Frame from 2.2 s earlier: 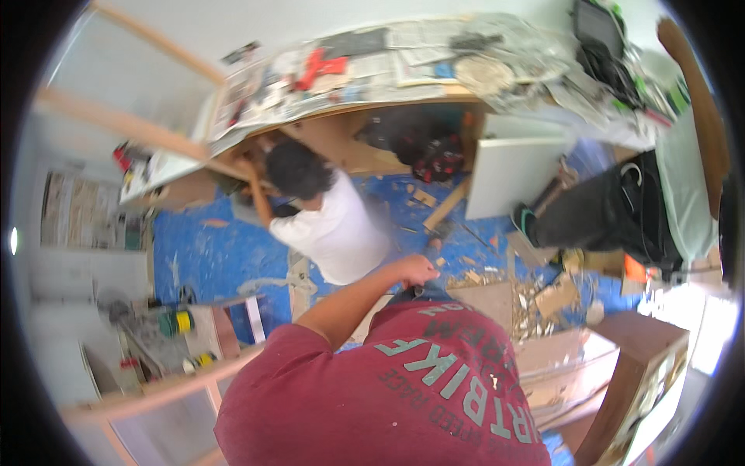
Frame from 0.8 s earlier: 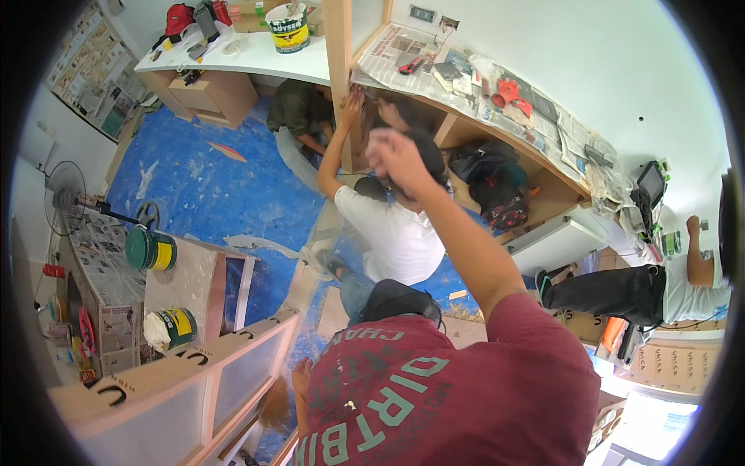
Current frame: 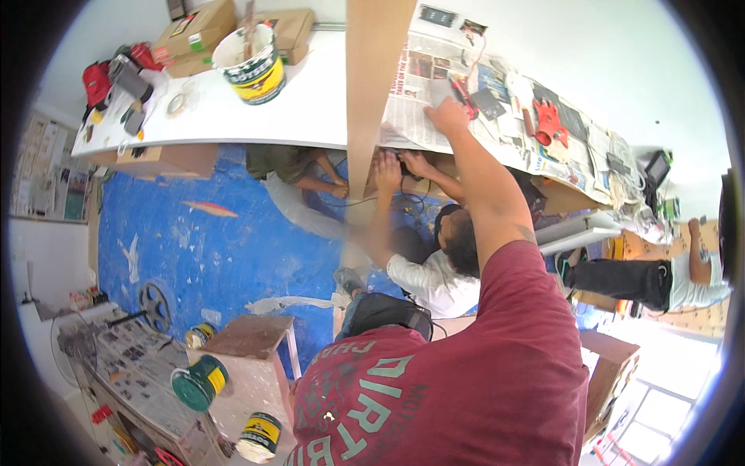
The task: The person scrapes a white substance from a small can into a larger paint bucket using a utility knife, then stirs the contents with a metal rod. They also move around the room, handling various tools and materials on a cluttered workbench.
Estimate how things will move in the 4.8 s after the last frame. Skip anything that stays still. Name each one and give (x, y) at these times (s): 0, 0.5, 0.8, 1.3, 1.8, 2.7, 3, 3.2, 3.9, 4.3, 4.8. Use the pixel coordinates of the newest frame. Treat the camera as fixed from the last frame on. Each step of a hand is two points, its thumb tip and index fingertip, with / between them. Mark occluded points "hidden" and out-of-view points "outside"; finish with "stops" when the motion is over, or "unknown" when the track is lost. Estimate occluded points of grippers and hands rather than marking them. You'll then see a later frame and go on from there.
flat metal scraper blade: (439, 93) (437, 97) (427, 133) (311, 195) (131, 145) hidden hidden hidden hidden hidden hidden
left hand: (298, 377)/(299, 374) (262, 361)/(265, 360) (262, 345)/(267, 342) (212, 313)/(217, 314) (201, 313)/(206, 313) (169, 293)/(172, 294) (135, 289)/(140, 288) (123, 302)/(129, 300) (132, 285)/(140, 284) (155, 241)/(160, 237) (188, 222)/(191, 218)
right hand: (427, 107)/(448, 104) (439, 110)/(459, 112) (450, 105)/(447, 108) (344, 206)/(341, 204) (155, 140)/(160, 138) (111, 190)/(114, 189) (131, 179)/(135, 177) (138, 177)/(142, 178) (88, 252)/(91, 250) (112, 292)/(116, 292) (129, 321)/(133, 323)

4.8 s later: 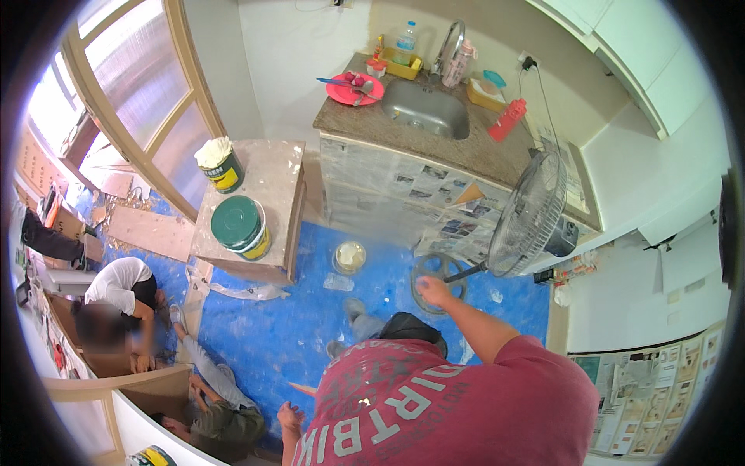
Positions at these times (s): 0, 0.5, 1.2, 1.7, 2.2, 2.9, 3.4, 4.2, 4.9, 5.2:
left hand: (292, 398)/(296, 400) (267, 360)/(272, 364) (246, 325)/(251, 330) (242, 328)/(244, 330) (219, 376)/(225, 376) (186, 353)/(194, 356) (130, 273)/(139, 279) (100, 226)/(102, 232) (109, 256)/(109, 260) (117, 273)/(113, 277)
right hand: (417, 286)/(417, 282) (382, 104)/(384, 112) (402, 123)/(405, 128) (339, 142)/(336, 150) (173, 181)/(176, 181) (139, 208)/(141, 207) (112, 187)/(114, 186) (99, 177)/(102, 177) (108, 205)/(113, 196) (107, 206)/(113, 199)

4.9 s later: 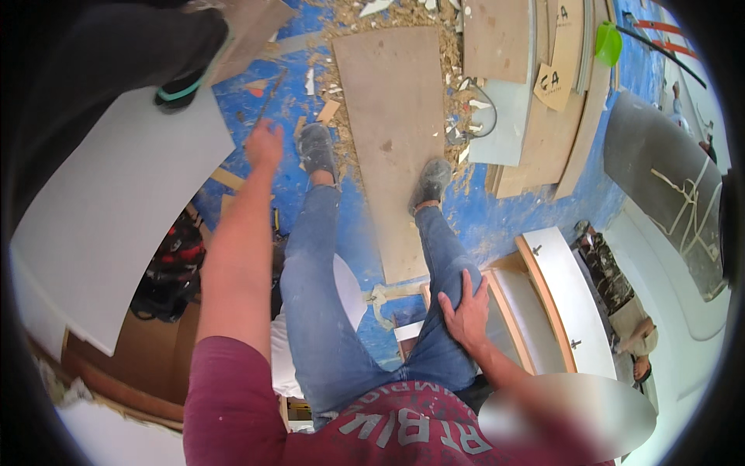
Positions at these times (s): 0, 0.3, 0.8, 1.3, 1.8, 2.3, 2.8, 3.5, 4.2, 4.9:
thin metal rod: (270, 96) (247, 101) (305, 129) (519, 261) (663, 291) (670, 273) (703, 241) hidden hidden hidden
left hand: (280, 126)/(271, 122) (254, 102)/(236, 97) (360, 158)/(360, 153) (544, 244)/(529, 245) (673, 294)/(670, 286) (692, 256)/(688, 247) (681, 164)/(678, 126) (701, 131)/(694, 120) unknown
right hand: (444, 296)/(469, 270) (441, 287)/(463, 263) (423, 277)/(446, 255) (528, 295)/(522, 263) (665, 314)/(657, 296) (678, 280)/(675, 269) (703, 250)/(706, 245) unknown

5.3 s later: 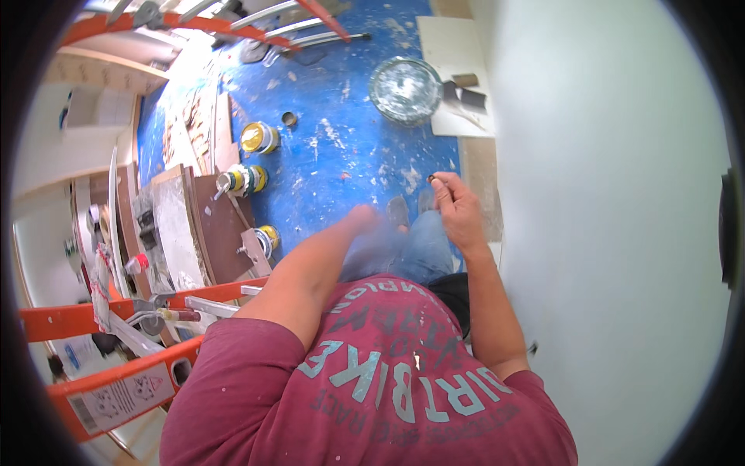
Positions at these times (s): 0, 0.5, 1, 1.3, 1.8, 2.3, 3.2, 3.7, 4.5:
thin metal rod: (433, 178) (375, 100) (384, 90) (381, 88) (279, 103) (267, 123) (269, 123) (266, 123) (285, 114)
left hand: (383, 221)/(374, 218) (354, 208)/(335, 211) (319, 184)/(308, 189) (289, 178)/(281, 184) (274, 160)/(260, 162) (260, 139)/(244, 146) stops
right hand: (435, 185)/(433, 182) (378, 99)/(380, 101) (381, 91)/(384, 91) (380, 88)/(383, 88) (280, 104)/(281, 104) (267, 123)/(269, 125) stops

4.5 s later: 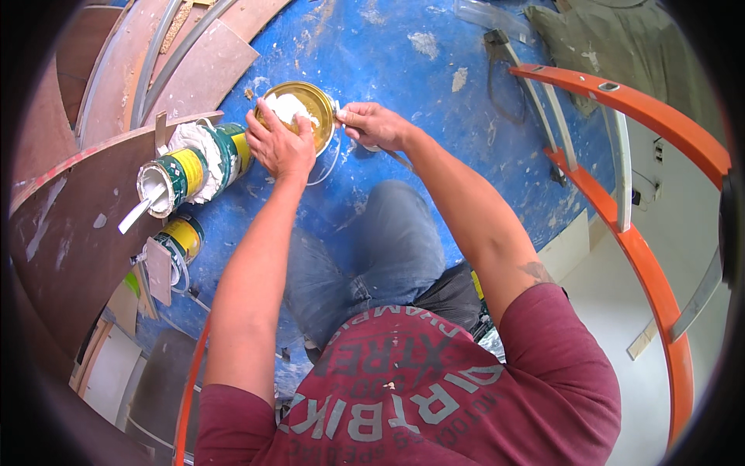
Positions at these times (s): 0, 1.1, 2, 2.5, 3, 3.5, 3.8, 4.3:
thin metal rod: (390, 151) (423, 110) (330, 96) (320, 91) (406, 75) (403, 52) (384, 118) (318, 112)
white paint can with wire handle: (299, 122) (299, 122) (299, 122) (299, 122) (299, 122) (299, 122) (294, 131) (295, 137)
gold paint can lid: (296, 119) (296, 119) (296, 119) (296, 119) (296, 119) (296, 119) (290, 127) (284, 134)
left hand: (298, 115)/(259, 100) (293, 120)/(255, 103) (297, 120)/(256, 103) (297, 121)/(255, 105) (296, 122)/(260, 97) (299, 120)/(263, 93) (298, 130)/(268, 93) (319, 135)/(267, 91)
right hand: (339, 115)/(341, 128) (325, 100)/(332, 101) (318, 92)/(328, 108) (311, 87)/(324, 102) (306, 86)/(319, 90) (304, 86)/(317, 84) (313, 96)/(327, 112) (306, 105)/(320, 120)

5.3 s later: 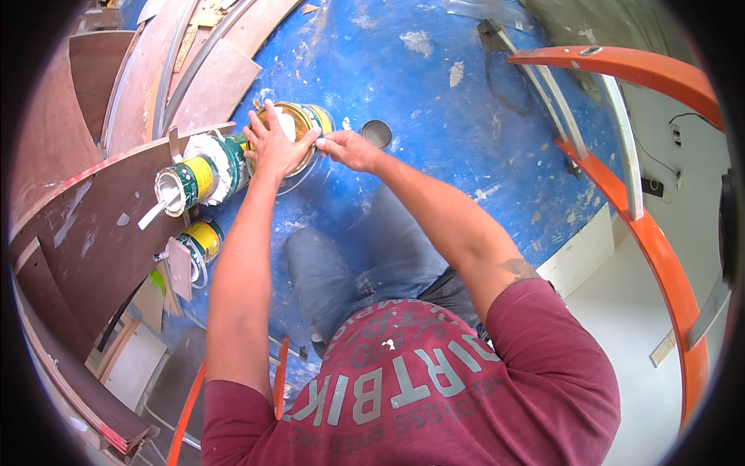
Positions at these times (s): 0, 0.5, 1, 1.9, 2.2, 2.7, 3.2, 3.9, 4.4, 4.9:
thin metal rod: (322, 143) (320, 149) (397, 173) (438, 179) (440, 187) (434, 187) (447, 205) stops
white paint can with wire handle: (298, 134) (299, 135) (298, 137) (286, 141) (286, 141) (286, 141) (286, 141) (319, 185) (341, 191) (339, 183)
gold paint can lid: (284, 136) (284, 137) (279, 141) (241, 147) (239, 216) (263, 212) stops
left hand: (317, 132)/(265, 101) (315, 131)/(264, 99) (300, 132)/(261, 100) (233, 141)/(240, 108) (201, 223)/(227, 180) (244, 255)/(260, 239) (284, 179)/(280, 158) (287, 228)/(284, 198) (297, 216)/(303, 193) (298, 196)/(303, 174)
right hand: (316, 143)/(326, 156) (314, 149)/(322, 160) (314, 151)/(321, 158) (433, 174)/(437, 187) (436, 179)/(439, 193) (430, 173)/(441, 166) (353, 197)/(357, 184) (348, 168)/(332, 168) (364, 185)/(349, 187) (361, 185)/(342, 194)

